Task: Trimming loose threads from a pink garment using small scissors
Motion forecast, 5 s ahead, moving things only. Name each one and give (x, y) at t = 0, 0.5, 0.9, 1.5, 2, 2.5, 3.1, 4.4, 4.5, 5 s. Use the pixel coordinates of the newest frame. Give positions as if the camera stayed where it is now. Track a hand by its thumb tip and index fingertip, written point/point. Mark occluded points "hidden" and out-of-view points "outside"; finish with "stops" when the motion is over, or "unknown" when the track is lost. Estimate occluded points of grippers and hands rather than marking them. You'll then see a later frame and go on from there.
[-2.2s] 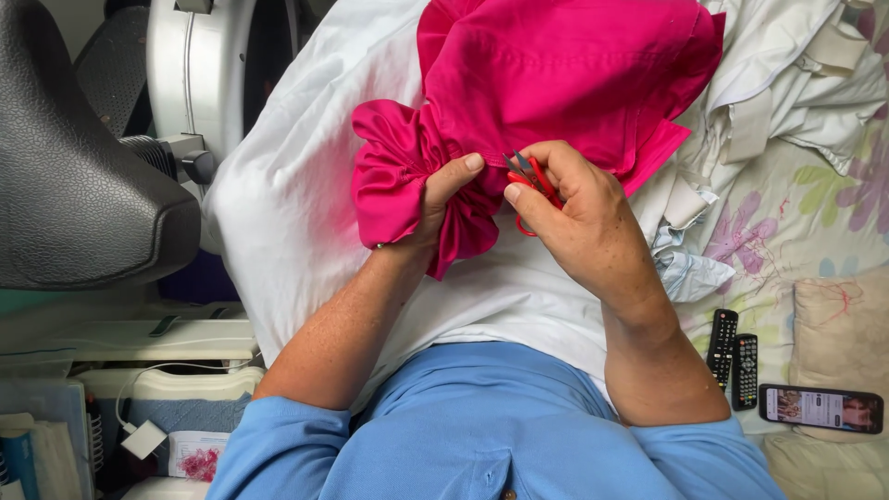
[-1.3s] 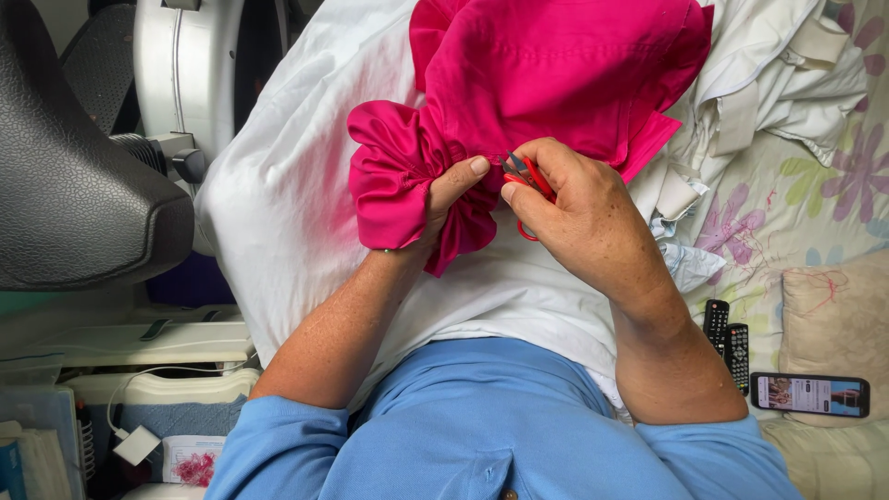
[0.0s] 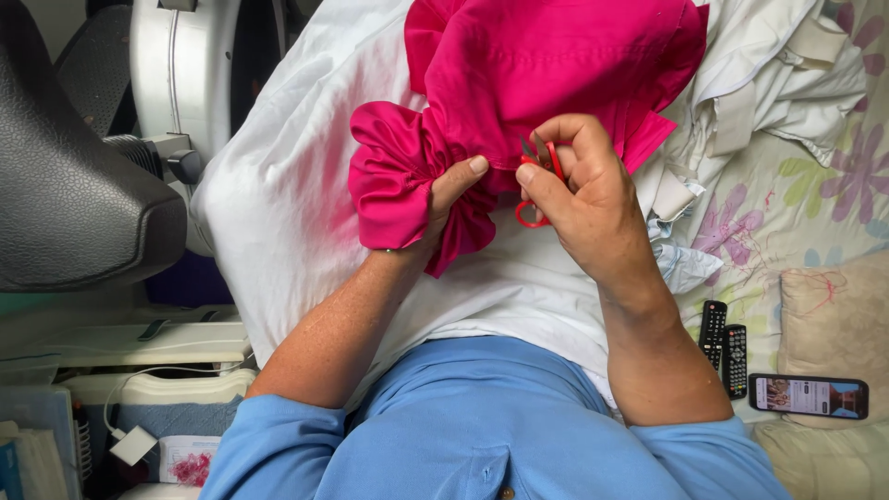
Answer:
right hand: (523, 172)/(532, 140) (518, 186)/(515, 168) (521, 185)/(517, 168) (524, 184)/(522, 163) (519, 188)/(518, 168) (521, 181)/(525, 154) (522, 194)/(519, 173) (517, 186)/(518, 165) stops

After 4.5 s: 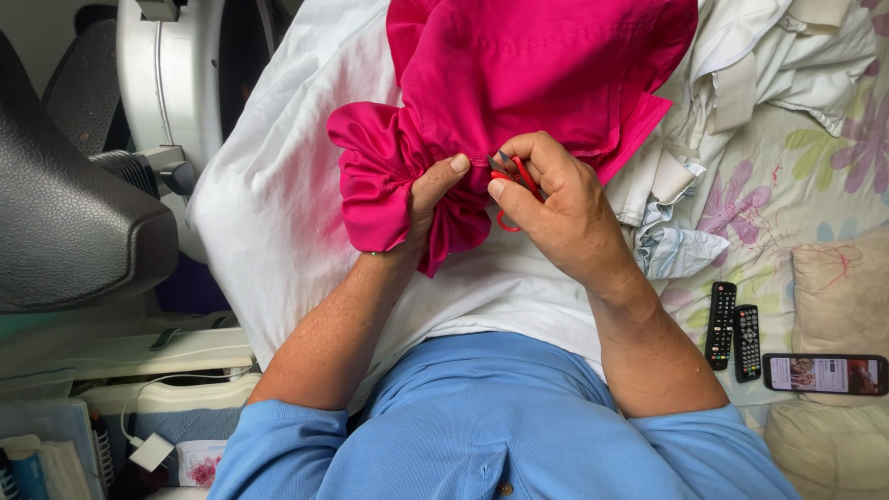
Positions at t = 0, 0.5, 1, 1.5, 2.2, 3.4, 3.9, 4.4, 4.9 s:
pink garment: (497, 97) (497, 98) (499, 101) (448, 105) (489, 94) stops
small red scissors: (513, 178) (512, 174) (525, 205) (477, 106) (504, 183) stops
right hand: (494, 183)/(495, 162) (493, 181)/(495, 160) (504, 181)/(503, 159) (469, 137)/(467, 104) (488, 195)/(495, 171) (488, 197)/(500, 177) (489, 196)/(500, 176) (488, 190)/(497, 161) (490, 195)/(497, 163)

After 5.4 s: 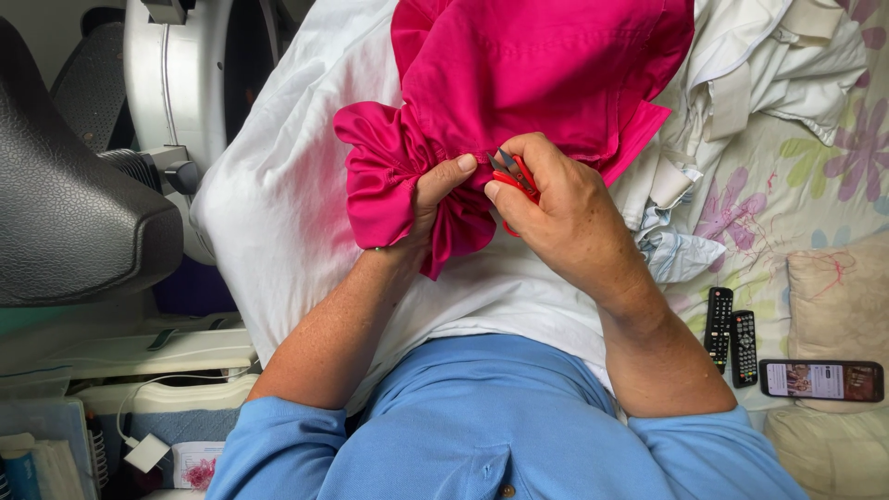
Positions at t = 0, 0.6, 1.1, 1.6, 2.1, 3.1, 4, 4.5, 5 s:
small red scissors: (514, 178) (518, 180) (515, 176) (509, 174) (509, 172) (494, 216) (509, 173) stops
left hand: (419, 176)/(432, 176) (418, 175)/(432, 176) (419, 175)/(433, 177) (415, 174)/(430, 175) (410, 176)/(425, 178) (460, 142)/(478, 146) (469, 145)/(474, 135) (417, 153)/(422, 148) (411, 159)/(416, 156)
right hand: (494, 188)/(504, 167) (502, 188)/(510, 174) (495, 183)/(509, 167) (490, 177)/(503, 153) (487, 176)/(500, 146) (480, 218)/(462, 160) (492, 177)/(497, 167) stops

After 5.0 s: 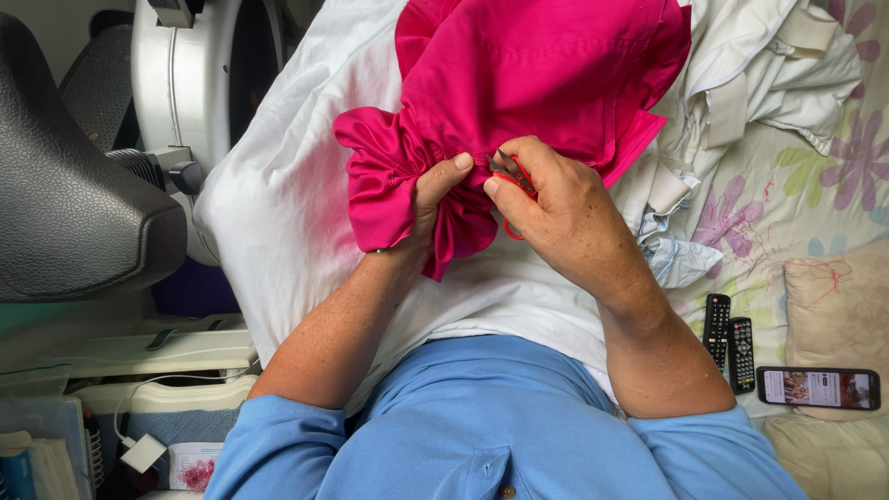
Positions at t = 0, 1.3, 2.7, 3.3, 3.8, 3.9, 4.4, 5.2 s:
pink garment: (499, 104) (496, 105) (477, 103) (425, 137) (501, 113) (494, 112) stops
small red scissors: (511, 179) (512, 177) (541, 133) (449, 100) (539, 191) (522, 196) (514, 181) (511, 181)
left hand: (414, 164)/(419, 161) (411, 175)/(415, 174) (509, 150)/(484, 137) (423, 164)/(413, 153) (426, 167)/(416, 155) (425, 165)/(415, 153) (423, 169)/(415, 155) (421, 173)/(415, 159)
right hand: (496, 181)/(495, 172) (496, 180)/(498, 168) (507, 142)/(505, 90) (455, 121)/(418, 102) (518, 191)/(520, 163) (505, 202)/(509, 179) (499, 197)/(505, 184) (497, 196)/(505, 182)

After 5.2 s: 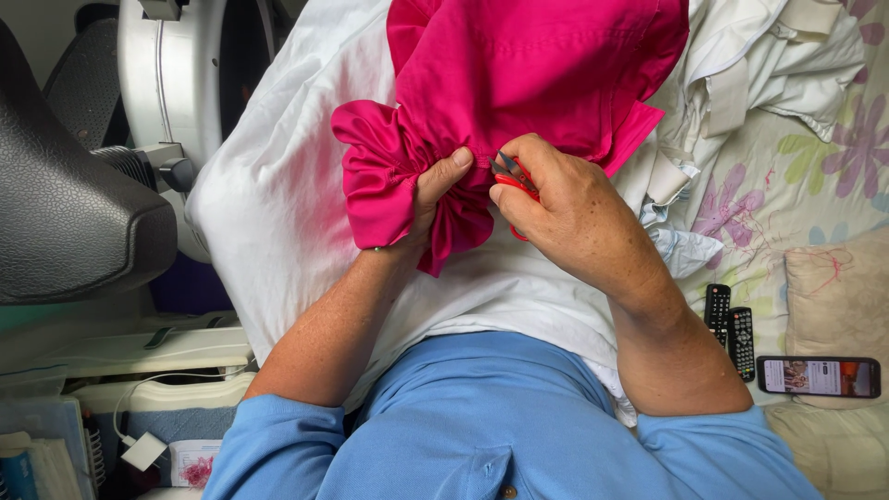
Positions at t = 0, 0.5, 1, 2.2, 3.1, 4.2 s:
left hand: (420, 167)/(413, 153) (419, 169)/(413, 154) (474, 150)/(463, 126) (471, 154)/(459, 132) (474, 154)/(457, 133) (476, 156)/(457, 140)
right hand: (500, 193)/(507, 179) (501, 192)/(507, 158) (502, 191)/(508, 161) (502, 193)/(510, 167) (501, 189)/(509, 161) (493, 180)/(502, 170)

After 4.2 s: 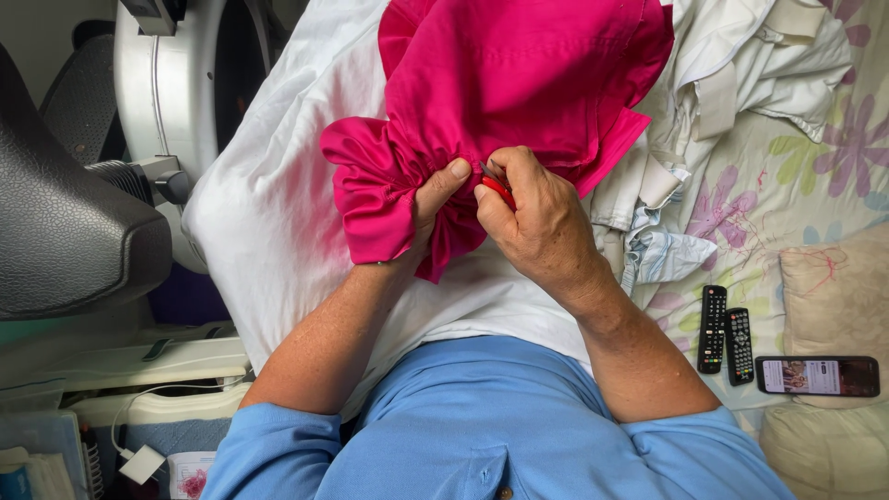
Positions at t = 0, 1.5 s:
small red scissors: (497, 186) (574, 161)
right hand: (483, 186)/(492, 177) (540, 155)/(550, 167)

